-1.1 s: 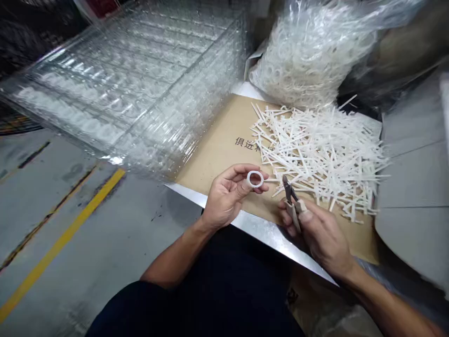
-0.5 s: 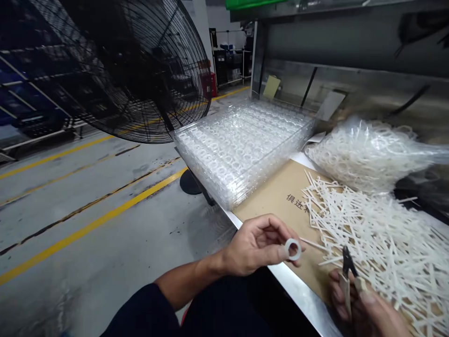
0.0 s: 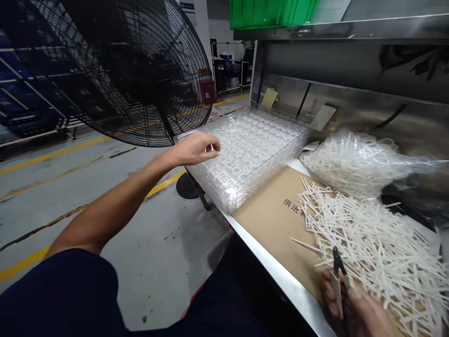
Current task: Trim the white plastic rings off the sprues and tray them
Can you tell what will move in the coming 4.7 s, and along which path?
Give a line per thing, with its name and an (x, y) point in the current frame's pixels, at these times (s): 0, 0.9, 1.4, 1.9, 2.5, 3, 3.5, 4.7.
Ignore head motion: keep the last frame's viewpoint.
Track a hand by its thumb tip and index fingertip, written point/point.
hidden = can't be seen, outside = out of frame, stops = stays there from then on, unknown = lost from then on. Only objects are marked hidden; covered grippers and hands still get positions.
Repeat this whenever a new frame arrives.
side cutters with beige handles: (340, 271) (308, 288) (297, 285) (298, 284) (300, 280) (304, 281) (333, 283) (333, 277)
white plastic ring: hidden hidden hidden hidden outside (323, 217) (299, 230) (313, 247)
left hand: (218, 154)/(219, 155) (313, 231)/(336, 235) (327, 242)/(326, 240) outside outside (331, 224)/(326, 211) (303, 238)/(299, 225) (316, 257)/(318, 243)
right hand: (348, 286)/(324, 276) (313, 307)/(309, 286) (300, 307)/(306, 289) (303, 304)/(304, 279) (305, 301)/(304, 275) (307, 302)/(311, 280) (335, 294)/(324, 282) (338, 287)/(327, 295)

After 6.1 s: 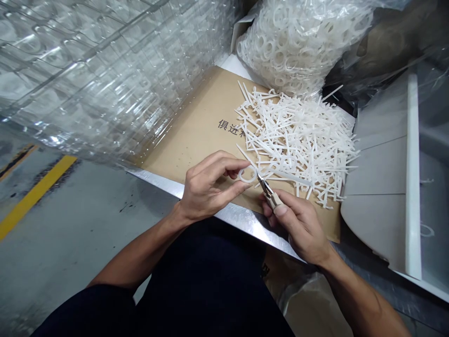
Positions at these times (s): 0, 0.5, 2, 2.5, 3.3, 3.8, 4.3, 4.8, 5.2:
side cutters with beige handles: (269, 192) (269, 191) (288, 180) (285, 182) (284, 183) (291, 177) (292, 178) (291, 178) (287, 181)
white plastic ring: (248, 173) (248, 173) (262, 204) (263, 216) (263, 220) (266, 211) (265, 210) (260, 204) (255, 199)
left hand: (251, 183)/(254, 166) (251, 183)/(254, 167) (266, 215)/(259, 208) (258, 215)/(274, 211) (257, 213)/(279, 216) (254, 210)/(280, 204) (262, 221)/(281, 197) (261, 219)/(270, 199) (256, 214)/(256, 191)
right hand: (274, 204)/(261, 208) (271, 200)/(262, 210) (270, 202)/(267, 191) (265, 213)/(262, 196) (266, 217)/(264, 202) (269, 211)/(267, 197) (268, 211)/(268, 197) (274, 205)/(267, 194) (276, 206)/(266, 193)

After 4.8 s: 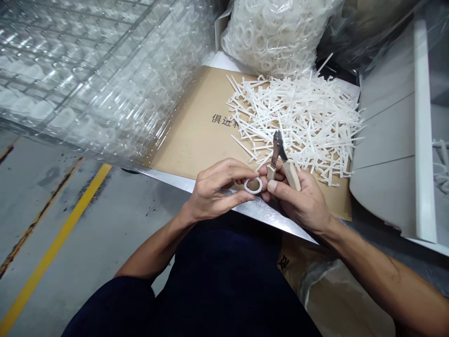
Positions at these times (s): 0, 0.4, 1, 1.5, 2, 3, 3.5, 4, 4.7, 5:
side cutters with beige handles: (280, 155) (279, 159) (276, 159) (274, 160) (261, 176) (245, 221) (279, 177) (280, 169) (279, 169) (274, 166)
white plastic ring: (253, 184) (247, 179) hidden (9, 58) hidden hidden hidden hidden hidden hidden
white plastic ring: hidden hidden hidden hidden hidden (325, 128) (251, 133) (239, 153) (246, 156) (233, 149)
left hand: (257, 199)/(260, 177) (251, 194)/(246, 171) unknown

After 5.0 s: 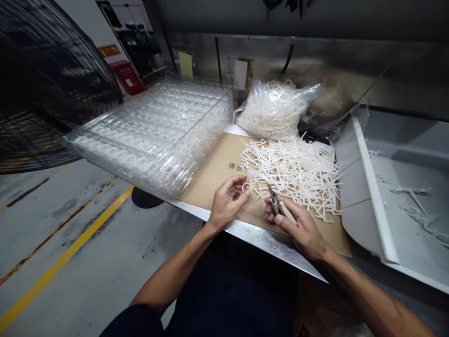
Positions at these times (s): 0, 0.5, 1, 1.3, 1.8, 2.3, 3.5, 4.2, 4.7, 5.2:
side cutters with beige handles: (276, 202) (268, 205) (268, 206) (268, 206) (268, 207) (268, 207) (268, 209) (280, 203) (275, 207) (270, 209)
white plastic ring: (246, 188) (247, 191) (249, 193) (249, 193) (250, 194) (251, 195) (252, 196) (248, 195) (226, 206) (132, 179)
left hand: (252, 191)/(248, 179) (251, 198)/(251, 183) (253, 200)/(251, 186) (252, 201)/(252, 186) (253, 201)/(252, 187) (254, 202)/(253, 188) (256, 206)/(251, 190) (252, 207)/(245, 190) (234, 226)/(218, 202) (140, 189)/(129, 174)
right hand: (275, 214)/(266, 203) (272, 214)/(263, 215) (271, 214)/(269, 223) (272, 214)/(267, 222) (270, 214)/(266, 220) (270, 213)/(267, 224) (272, 216)/(262, 220) (284, 215)/(268, 211) (277, 215)/(268, 212) (272, 215)/(266, 211)

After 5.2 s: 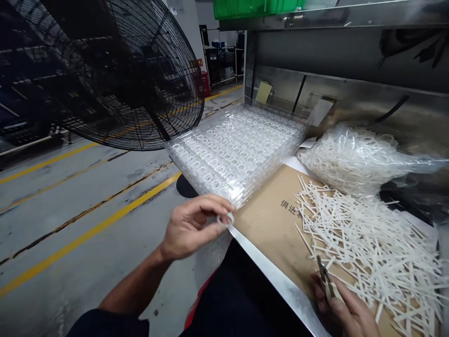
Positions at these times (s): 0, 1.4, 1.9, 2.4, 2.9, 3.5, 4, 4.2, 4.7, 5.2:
side cutters with beige handles: (326, 279) (327, 281) (357, 308) (350, 291) (339, 275) (334, 281) stops
white plastic ring: hidden hidden hidden (432, 231) (294, 221) (313, 250) (319, 257) stops
left hand: (226, 226)/(227, 216) outside outside (446, 233)/outside (298, 229)/(300, 216) (316, 261)/(319, 242) (325, 271)/(329, 251) (326, 274)/(329, 252) stops
right hand: (331, 293)/(317, 276) (329, 299)/(314, 279) (369, 336)/(333, 299) (348, 305)/(339, 308) (349, 292)/(322, 276) (342, 299)/(325, 295) stops

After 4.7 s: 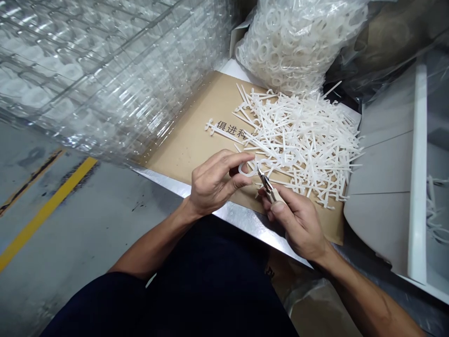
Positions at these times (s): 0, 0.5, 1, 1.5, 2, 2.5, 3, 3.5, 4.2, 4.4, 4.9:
side cutters with beige handles: (268, 186) (268, 186) (268, 186) (268, 183) (266, 187) (266, 187) (298, 171) (300, 169) (301, 171) (302, 171) (307, 173)
white plastic ring: (248, 168) (248, 168) (249, 169) (246, 165) (238, 165) (239, 163) (260, 185) (263, 190) (265, 192) (264, 193) (258, 183)
left hand: (256, 182)/(258, 157) (256, 182)/(259, 157) (256, 183)/(262, 160) (251, 176)/(256, 153) (242, 168)/(246, 163) (244, 176)/(249, 152) (257, 195)/(269, 177) (264, 201)/(278, 188) (267, 202)/(280, 190) (267, 202)/(279, 190) (265, 207)/(266, 176)
right hand: (271, 201)/(262, 201) (272, 201)/(261, 201) (272, 199)/(261, 205) (272, 195)/(260, 204) (270, 198)/(267, 212) (272, 200)/(263, 209) (273, 196)/(272, 188) (273, 193)/(273, 183) (273, 193)/(274, 185) (271, 194)/(274, 185) (273, 194)/(277, 185)

